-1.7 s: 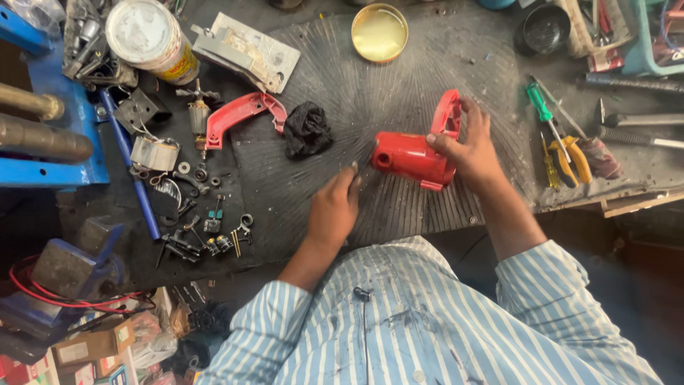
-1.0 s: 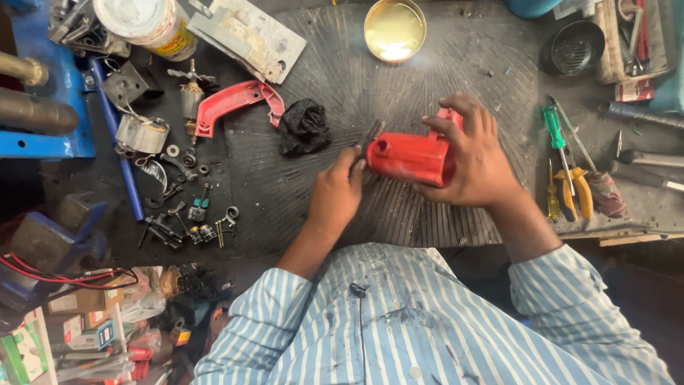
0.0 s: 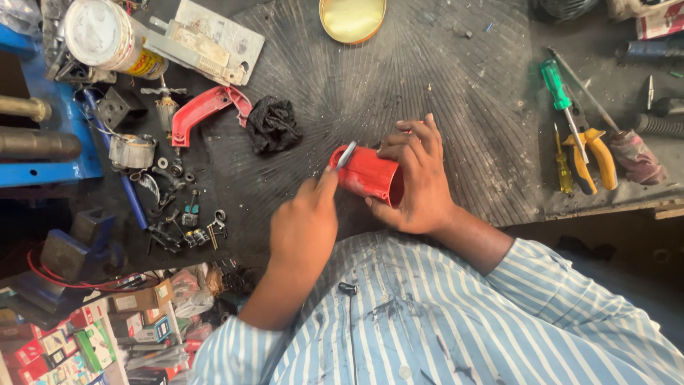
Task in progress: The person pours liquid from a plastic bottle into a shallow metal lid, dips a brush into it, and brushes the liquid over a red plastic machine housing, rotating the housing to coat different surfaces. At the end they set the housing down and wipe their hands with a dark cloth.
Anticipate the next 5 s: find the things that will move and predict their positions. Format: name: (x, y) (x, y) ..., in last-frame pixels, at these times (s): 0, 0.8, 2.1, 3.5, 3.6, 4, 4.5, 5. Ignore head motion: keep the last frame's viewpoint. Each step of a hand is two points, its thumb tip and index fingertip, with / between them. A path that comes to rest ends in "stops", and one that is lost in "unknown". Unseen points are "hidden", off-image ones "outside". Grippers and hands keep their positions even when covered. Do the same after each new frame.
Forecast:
red plastic machine housing: (370, 174) (372, 169) (375, 158) (375, 176) (372, 183) (372, 181) (375, 168) (380, 162)
dark blue toothbrush: (337, 169) (344, 160) (331, 165) (316, 163) (301, 167) (322, 164) (328, 172) (338, 177)
left hand: (325, 198)/(326, 175) (330, 189)/(334, 170) (323, 182)/(323, 168) (316, 162)/(311, 161) (302, 165)/(297, 165) (321, 162)/(315, 160) (325, 194)/(323, 167) (338, 194)/(333, 165)
right hand: (369, 197)/(385, 150) (371, 194)/(385, 145) (380, 175)/(393, 127) (377, 202)/(392, 154) (376, 208)/(390, 162) (378, 207)/(390, 161) (378, 191)/(395, 143) (387, 169)/(406, 130)

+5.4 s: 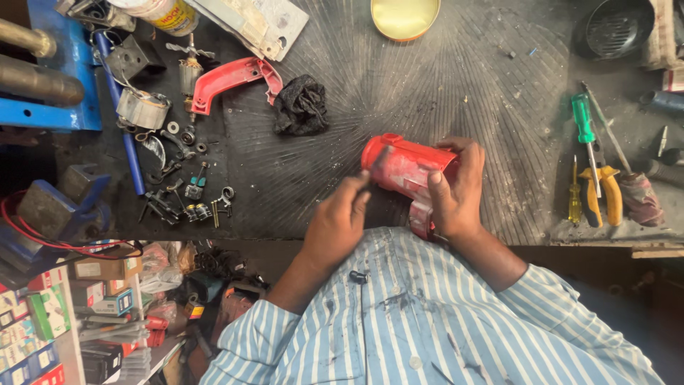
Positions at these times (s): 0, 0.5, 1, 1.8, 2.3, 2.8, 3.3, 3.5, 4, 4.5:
dark blue toothbrush: (370, 176) (376, 175) (345, 118) (407, 1) (404, 2) (397, 14) (365, 95) (350, 161) (370, 163) (389, 151)
left hand: (371, 197)/(370, 176) (364, 192)/(370, 173) (344, 138)/(339, 110) (412, 4)/outside (400, 10)/outside (402, 21)/(410, 3) (357, 107)/(358, 84) (342, 171)/(340, 162) (372, 167)/(360, 158) (385, 146)/(380, 139)
right hand: (425, 175)/(445, 142) (411, 196)/(443, 147) (412, 195)/(445, 146) (410, 199)/(443, 148) (409, 199)/(443, 149) (413, 198)/(448, 150) (413, 197)/(448, 149) (413, 209)/(448, 150) stops

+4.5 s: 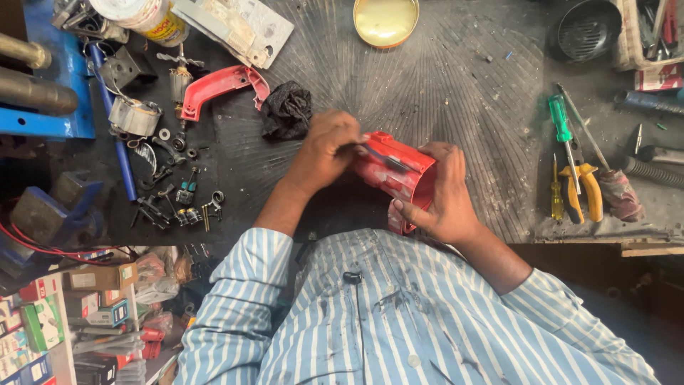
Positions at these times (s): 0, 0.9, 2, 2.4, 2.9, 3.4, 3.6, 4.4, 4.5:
dark blue toothbrush: (373, 153) (344, 173) (371, 179) (354, 186) (364, 179) (372, 175) (355, 177) (381, 189) (361, 169)
left hand: (369, 149)/(363, 142) (345, 180)/(336, 184) (366, 187)/(353, 187) (359, 196)/(346, 196) (361, 183)/(347, 185) (363, 179)/(347, 184) (359, 190)/(342, 196) (371, 191)/(354, 193) (366, 184)/(351, 187)
right hand: (398, 205)/(425, 148) (398, 206)/(425, 149) (398, 203)/(426, 147) (396, 220)/(429, 144) (392, 211)/(434, 141) stops

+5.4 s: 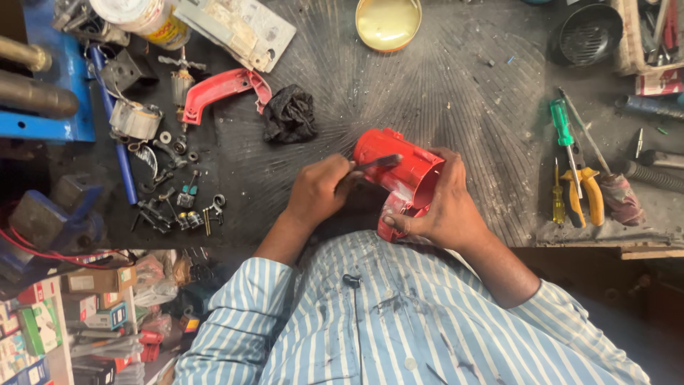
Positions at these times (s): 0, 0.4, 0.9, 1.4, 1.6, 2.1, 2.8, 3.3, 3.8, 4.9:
dark blue toothbrush: (364, 167) (375, 183) (388, 176) (379, 176) (369, 171) (387, 188) (398, 151) (386, 141) (402, 148) (395, 173)
left hand: (369, 182)/(356, 180) (370, 191)/(357, 191) (384, 169)/(362, 158) (383, 173)/(361, 158) (381, 176)/(359, 161) (384, 186)/(358, 169) (399, 152)/(372, 135) (394, 143)/(366, 130) (398, 142)/(368, 140) (369, 187)/(379, 172)

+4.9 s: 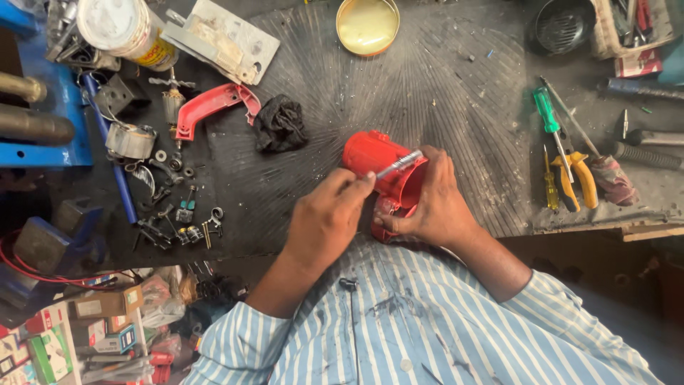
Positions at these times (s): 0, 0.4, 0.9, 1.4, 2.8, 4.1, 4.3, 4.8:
red plastic machine housing: (386, 171) (391, 166) (385, 176) (385, 181) (381, 185) (390, 166) (383, 173) (385, 169)
dark blue toothbrush: (385, 172) (352, 171) (325, 196) (346, 188) (324, 175) (343, 176) (364, 201) (363, 188)
left hand: (361, 188)/(369, 172) (346, 188)/(345, 173) (319, 211)/(318, 195) (338, 201)/(336, 199) (324, 175)/(314, 172) (345, 184)/(334, 176) (363, 202)/(348, 193) (361, 191)/(346, 188)
right hand: (383, 217)/(423, 148) (390, 205)/(421, 147) (379, 235)/(418, 153) (377, 241)/(428, 169) (369, 248)/(419, 176) (376, 242)/(421, 160) (378, 249)/(421, 161) (381, 247)/(420, 158)

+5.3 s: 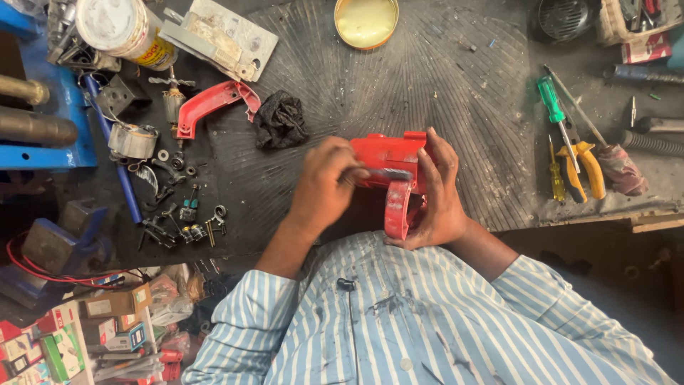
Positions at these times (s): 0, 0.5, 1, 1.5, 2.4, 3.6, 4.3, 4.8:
red plastic machine housing: (390, 166) (387, 166) (389, 166) (397, 169) (396, 166) (401, 153) (409, 144) (402, 168)
dark blue toothbrush: (371, 173) (363, 171) (357, 160) (385, 163) (365, 162) (326, 153) (349, 157) (349, 166)
left hand: (365, 174)/(351, 168) (355, 167)/(343, 163) (362, 161)/(348, 157) (367, 163)/(357, 159) (365, 160)/(353, 158) (314, 161)/(308, 157) (343, 177)/(339, 161) (343, 186)/(343, 170)
right hand: (386, 244)/(423, 153) (386, 245)/(421, 154) (385, 241)/(423, 155) (387, 244)/(442, 162) (385, 243)/(445, 162) (440, 211)/(466, 116) (425, 163)/(430, 139) (453, 140)/(445, 132)

